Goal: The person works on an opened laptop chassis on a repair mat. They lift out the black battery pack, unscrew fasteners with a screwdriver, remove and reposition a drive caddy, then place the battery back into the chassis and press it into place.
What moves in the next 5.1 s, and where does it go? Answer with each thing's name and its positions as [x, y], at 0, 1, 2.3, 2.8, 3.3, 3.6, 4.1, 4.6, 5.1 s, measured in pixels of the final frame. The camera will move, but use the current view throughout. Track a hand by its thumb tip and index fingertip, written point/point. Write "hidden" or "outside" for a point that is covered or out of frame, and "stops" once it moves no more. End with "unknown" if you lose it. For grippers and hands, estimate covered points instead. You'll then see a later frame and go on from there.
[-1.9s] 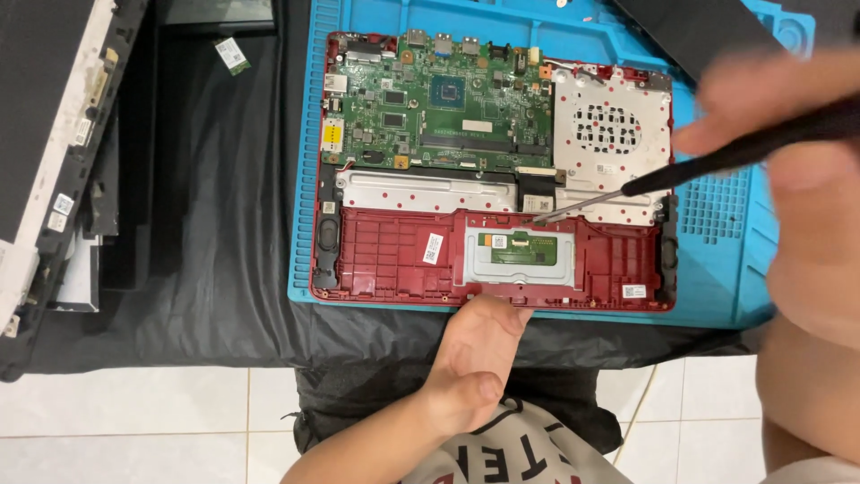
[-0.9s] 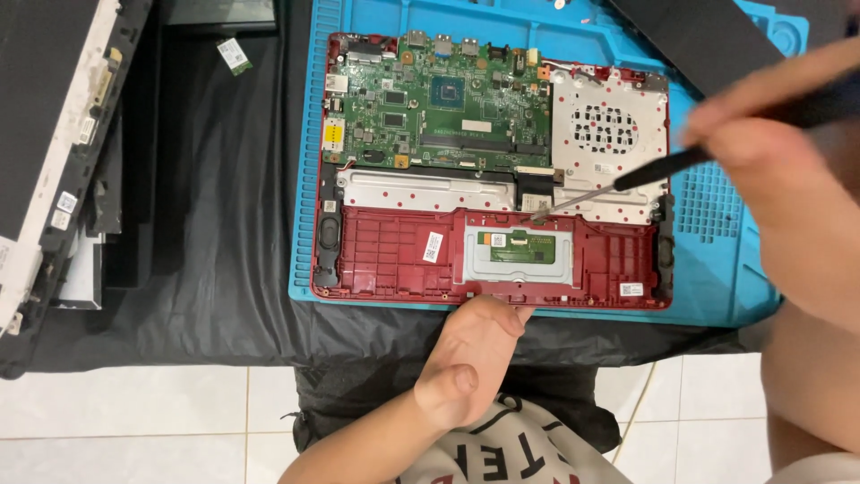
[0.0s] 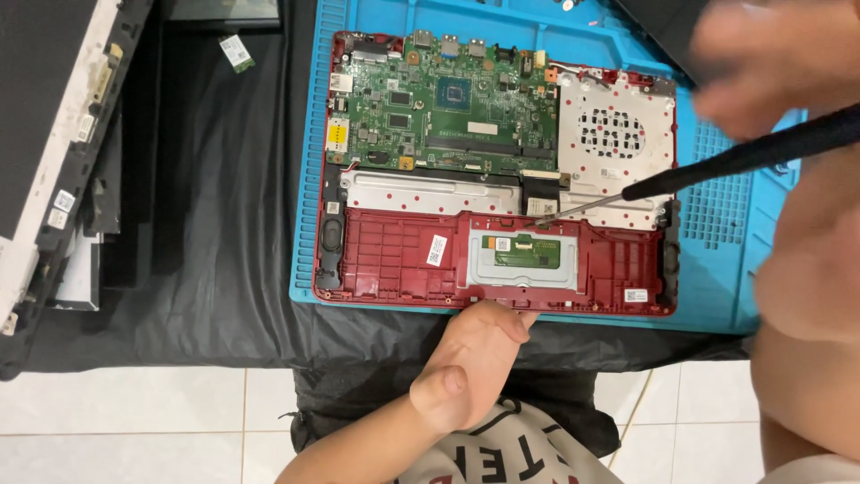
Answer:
black-handled screwdriver: [699, 171] [684, 153] [684, 153] [685, 141] [669, 204] [655, 228] [676, 228] [745, 254] [854, 304]
left hand: [454, 378]/[513, 330] [438, 353]/[512, 326] [432, 356]/[508, 328] [463, 357]/[512, 309] [483, 452]/[493, 408] [535, 428]/[515, 356] [531, 386]/[508, 313] [544, 383]/[528, 319] [648, 245]/[720, 197]
right hand: [752, 158]/[726, 156] [715, 136]/[729, 91] [705, 152]/[777, 33] [739, 159]/[790, 78] [696, 204]/[777, 128] [685, 259]/[734, 175] [700, 244]/[775, 163] [844, 303]/[807, 298] outside

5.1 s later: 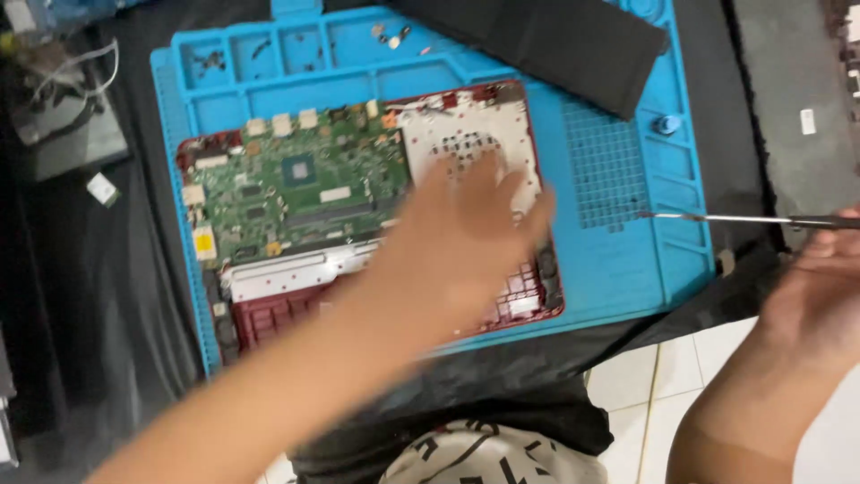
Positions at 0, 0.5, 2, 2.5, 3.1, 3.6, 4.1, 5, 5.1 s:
black-handled screwdriver: [813, 221] [785, 249] [702, 229] [539, 219] [539, 219] [539, 219] [539, 219] [539, 219] hidden
black battery pack: [537, 27] [548, 34] [353, 298] [378, 324] [418, 295] [397, 281] [386, 274] [383, 268] [382, 265]
left hand: [489, 250]/[537, 187] [440, 19]/outside [254, 382]/[217, 239] [300, 391]/[290, 270] [245, 402]/[183, 320] [245, 370]/[214, 349] [243, 361]/[221, 347] [232, 386]/[223, 342] [234, 392]/[222, 341]
right hand: outside outside/[851, 249] [730, 216]/[727, 226] [489, 362]/[510, 294] [470, 289]/[452, 295] [472, 296]/[450, 301] [454, 286]/[430, 290] [465, 308]/[434, 199] [463, 274]/[439, 190]

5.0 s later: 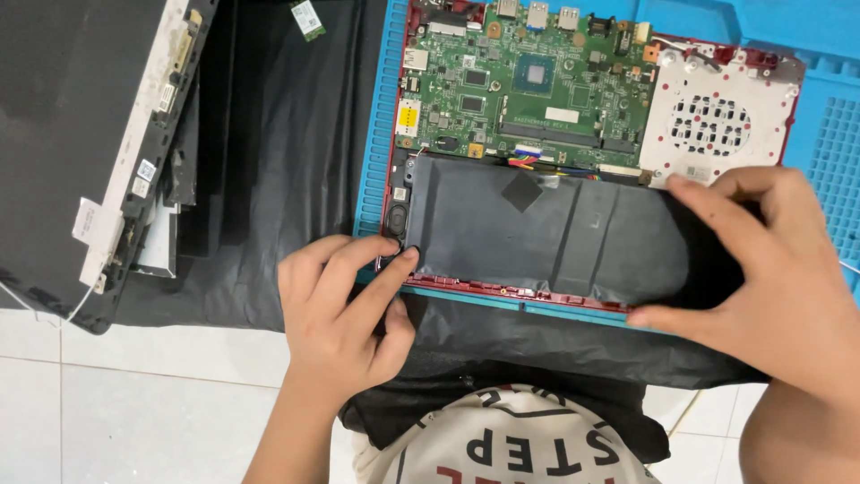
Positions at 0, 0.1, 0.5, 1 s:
right hand: [646, 308]/[682, 185] [663, 274]/[696, 177] [672, 262]/[694, 192] [679, 261]/[698, 194]

